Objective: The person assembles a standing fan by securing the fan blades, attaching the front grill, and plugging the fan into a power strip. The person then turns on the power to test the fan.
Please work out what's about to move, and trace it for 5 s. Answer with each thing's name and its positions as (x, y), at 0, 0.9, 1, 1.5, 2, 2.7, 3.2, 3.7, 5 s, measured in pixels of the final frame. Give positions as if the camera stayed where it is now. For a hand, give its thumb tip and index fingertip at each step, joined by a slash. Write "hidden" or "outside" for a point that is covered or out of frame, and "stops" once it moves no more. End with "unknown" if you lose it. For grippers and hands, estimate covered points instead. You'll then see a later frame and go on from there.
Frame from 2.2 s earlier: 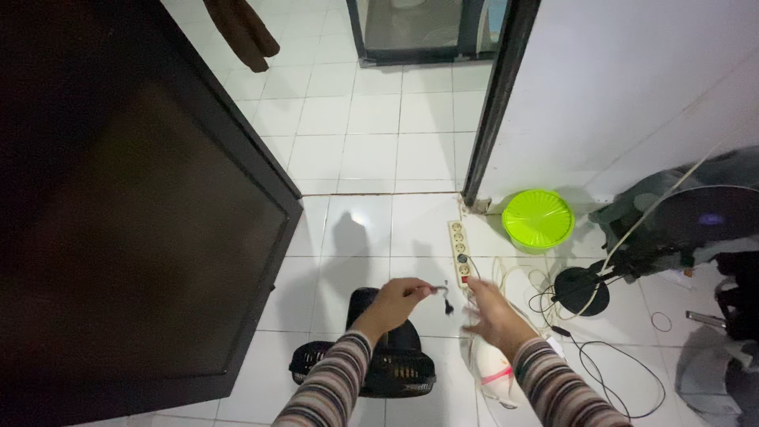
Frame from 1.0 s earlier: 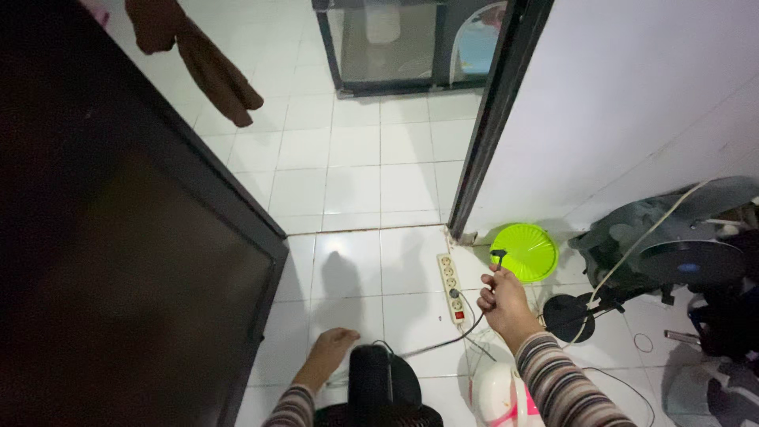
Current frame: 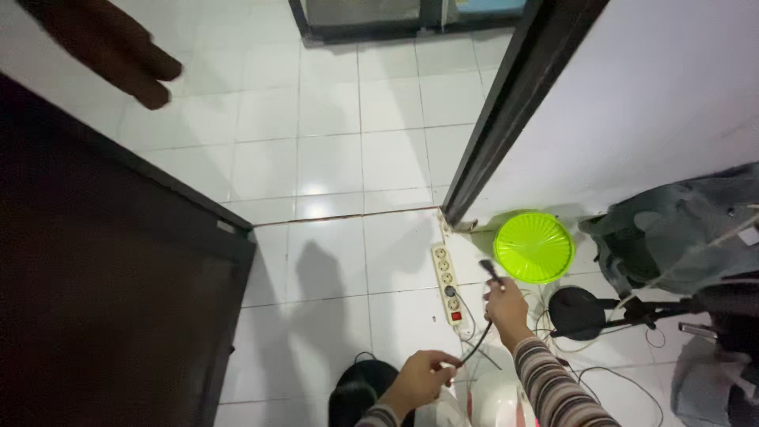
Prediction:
black power plug with cord: (489, 268) (463, 291) (461, 290) (464, 289) (464, 288) (458, 280) (462, 262) stops
left hand: (453, 372)/(459, 371) (390, 314)/(398, 312) (386, 313)/(394, 311) (388, 318)/(393, 315) (389, 314)/(393, 313) (375, 332)/(375, 325) (351, 388)/(346, 365) outside outside
right hand: (494, 284)/(492, 284) (453, 280)/(458, 278) (452, 282)/(456, 279) (454, 284)/(459, 283) (450, 283)/(459, 288) (429, 340)/(423, 316) (438, 373)/(444, 339) outside outside

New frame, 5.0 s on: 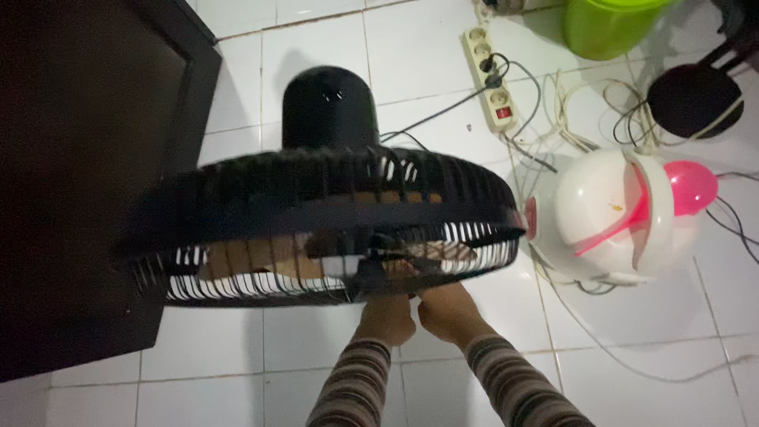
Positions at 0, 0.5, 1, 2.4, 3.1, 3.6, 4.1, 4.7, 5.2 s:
left hand: (403, 314)/(402, 291) (389, 338)/(375, 304) (409, 333)/(409, 309) unknown
right hand: (430, 301)/(415, 290) (428, 299)/(426, 283) (438, 302)/(434, 285) unknown

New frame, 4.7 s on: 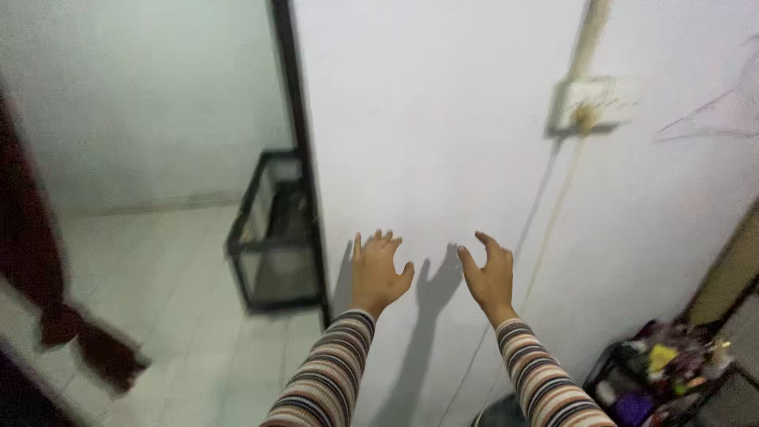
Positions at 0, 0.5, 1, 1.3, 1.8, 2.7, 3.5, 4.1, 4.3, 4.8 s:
left hand: (409, 264)/(398, 239) outside outside outside outside outside outside outside outside outside
right hand: (460, 252)/(478, 236) outside outside outside outside outside outside outside outside outside

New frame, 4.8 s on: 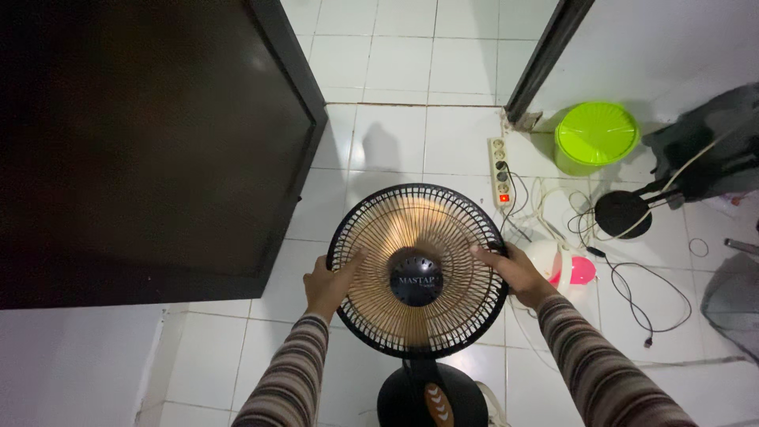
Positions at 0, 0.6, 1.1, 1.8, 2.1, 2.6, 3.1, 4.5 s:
black fan with orange blades: (417, 279) (416, 273) (415, 264) (414, 247) (412, 249) (414, 257) (421, 262) (421, 262)
left hand: (365, 253)/(342, 264) (365, 251)/(334, 255) (371, 277)/(324, 247) (374, 273)/(338, 247) (373, 276)/(341, 253) (369, 283)/(341, 261) (341, 251)/(336, 233) unknown
right hand: (476, 249)/(474, 248) (473, 250)/(473, 245) (469, 258)/(479, 236) (461, 276)/(469, 230) (461, 273)/(468, 230) (465, 281)/(472, 235) (484, 239)/(490, 207) unknown

